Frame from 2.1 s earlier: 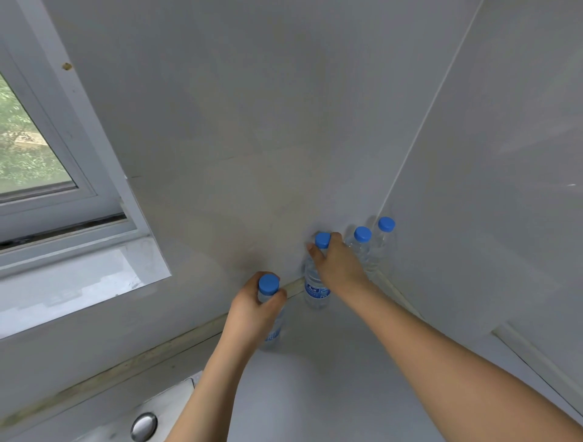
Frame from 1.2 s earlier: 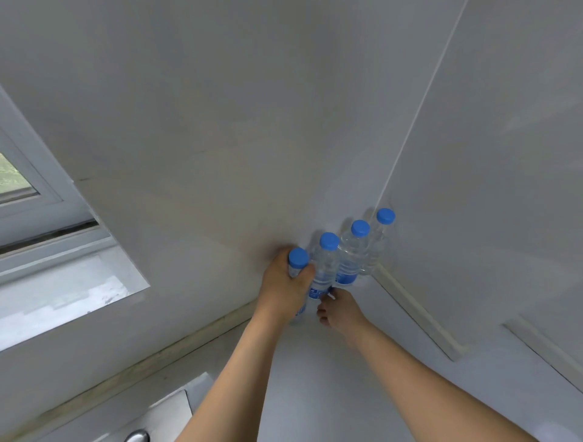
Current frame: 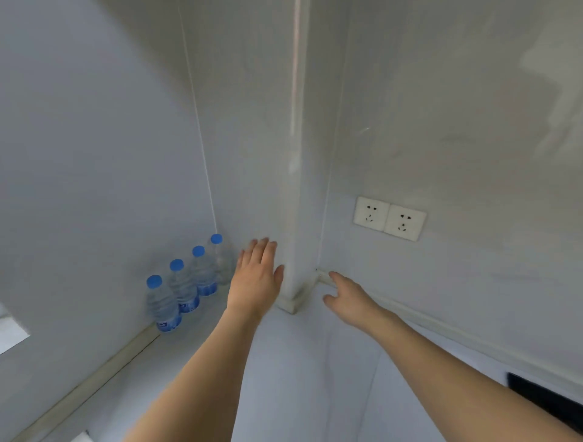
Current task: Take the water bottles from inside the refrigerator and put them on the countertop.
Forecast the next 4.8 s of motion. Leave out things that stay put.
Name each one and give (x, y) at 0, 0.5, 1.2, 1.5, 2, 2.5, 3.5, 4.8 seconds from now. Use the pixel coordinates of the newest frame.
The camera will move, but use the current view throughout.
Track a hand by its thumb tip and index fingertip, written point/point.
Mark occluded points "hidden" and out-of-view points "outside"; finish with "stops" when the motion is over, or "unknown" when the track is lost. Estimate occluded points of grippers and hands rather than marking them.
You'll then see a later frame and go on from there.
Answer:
left hand: (280, 262)/(271, 239) (522, 272)/(520, 244) unknown
right hand: (327, 293)/(330, 274) outside unknown

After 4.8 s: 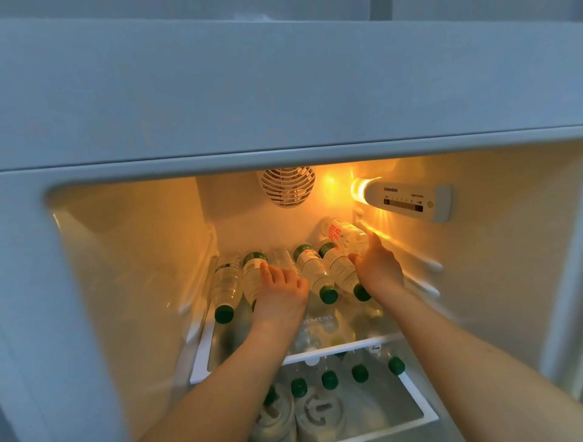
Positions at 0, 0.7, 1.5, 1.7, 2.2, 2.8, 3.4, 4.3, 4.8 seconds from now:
clear ribbed bottle with green cap: (283, 264) (287, 278) (277, 283) (284, 284) (279, 284) outside hidden hidden hidden
white-capped bottle with red and white label: (348, 237) (383, 236) (389, 271) (386, 270) (384, 273) (354, 389) hidden hidden hidden
left hand: (296, 298)/(291, 276) (318, 293)/(306, 264) (286, 219)/(267, 216) (296, 221)/(284, 217) (285, 226)/(275, 223) (131, 413)/(124, 415) unknown
right hand: (349, 253)/(367, 228) (373, 204)/(385, 190) (372, 209)/(377, 205) (373, 208)/(373, 215) (372, 215)/(370, 224) (347, 284)/(363, 345) unknown

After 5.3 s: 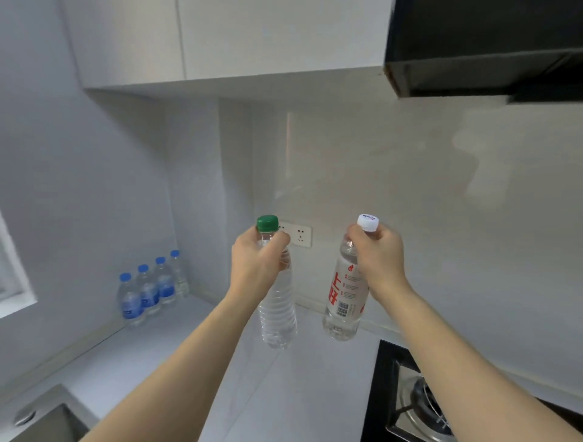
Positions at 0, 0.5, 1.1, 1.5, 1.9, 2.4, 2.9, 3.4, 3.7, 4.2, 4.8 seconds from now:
clear ribbed bottle with green cap: (275, 285) (203, 276) (150, 279) (96, 303) (61, 328) (67, 325) (79, 319) (76, 320) (76, 320) hidden hidden
white-capped bottle with red and white label: (349, 281) (248, 258) (185, 254) (132, 281) (92, 294) (88, 296) (91, 288) (91, 288) (91, 288) hidden hidden
left hand: (283, 239)/(280, 246) (205, 239)/(206, 246) (152, 250)/(151, 254) (100, 281)/(101, 284) (65, 306)/(63, 307) (73, 307)/(71, 307) (88, 298)/(78, 301) (120, 286)/(110, 276) (171, 277)/(166, 265) (297, 271)/(299, 256) outside
right hand: (350, 230)/(354, 242) (246, 233)/(250, 240) (179, 242)/(183, 244) (128, 271)/(131, 271) (91, 296)/(98, 293) (89, 293)/(90, 283) (118, 290)/(121, 281) (154, 293)/(161, 281) (198, 285)/(206, 273) (320, 285)/(331, 271) outside

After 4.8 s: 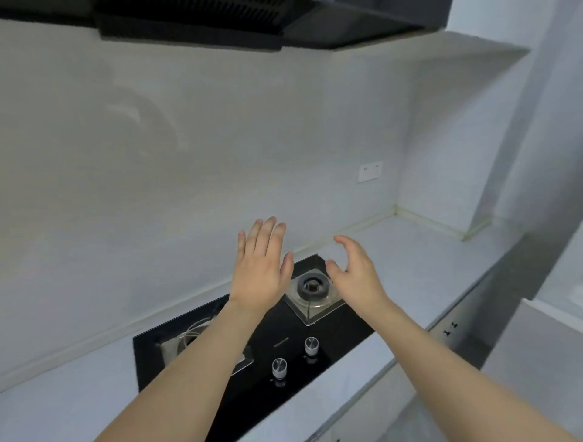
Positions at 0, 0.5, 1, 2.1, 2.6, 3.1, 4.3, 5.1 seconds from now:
left hand: (287, 253)/(281, 228) (449, 238)/(444, 215) (516, 199)/(510, 184) outside outside outside outside outside
right hand: (329, 258)/(334, 234) (498, 249)/(507, 229) (561, 214)/(571, 199) outside outside outside outside outside

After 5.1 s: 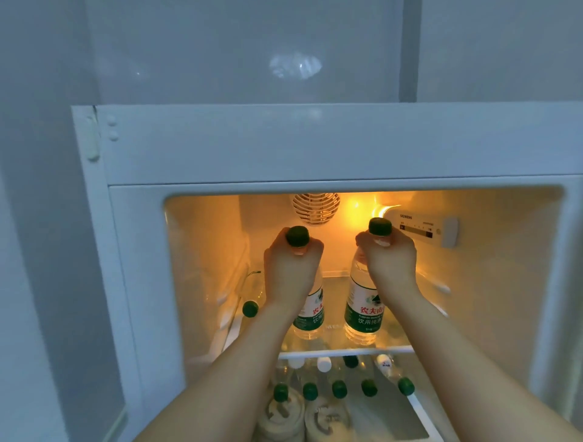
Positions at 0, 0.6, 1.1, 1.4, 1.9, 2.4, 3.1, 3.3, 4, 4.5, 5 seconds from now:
green-capped bottle with green and white label: (306, 287) (251, 351) outside hidden hidden hidden hidden hidden hidden hidden hidden
green-capped bottle with green and white label: (367, 285) (344, 344) outside hidden hidden hidden hidden hidden hidden hidden hidden
left hand: (315, 240)/(311, 247) (252, 258)/(247, 279) unknown
right hand: (358, 237)/(362, 245) (330, 254)/(329, 262) outside unknown

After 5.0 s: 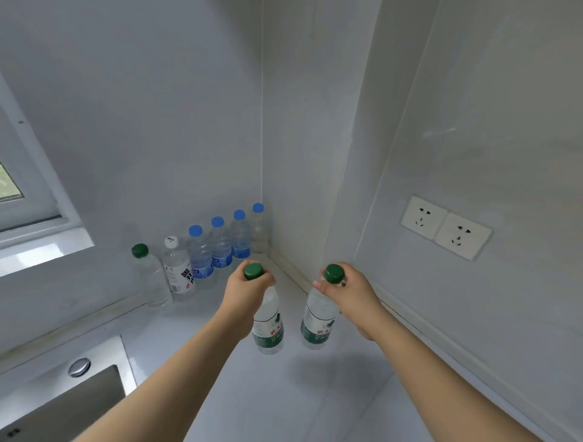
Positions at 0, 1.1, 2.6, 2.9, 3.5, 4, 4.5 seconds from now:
green-capped bottle with green and white label: (265, 312) (248, 242) (248, 246) (248, 246) hidden hidden hidden
green-capped bottle with green and white label: (322, 309) (264, 232) (267, 239) (267, 239) hidden hidden hidden
left hand: (274, 280)/(270, 274) (260, 246)/(251, 234) (293, 292)/(289, 267) (361, 323)/(363, 296) outside unknown
right hand: (314, 279)/(320, 275) (261, 224)/(265, 221) (334, 295)/(349, 276) (415, 353)/(429, 334) outside unknown

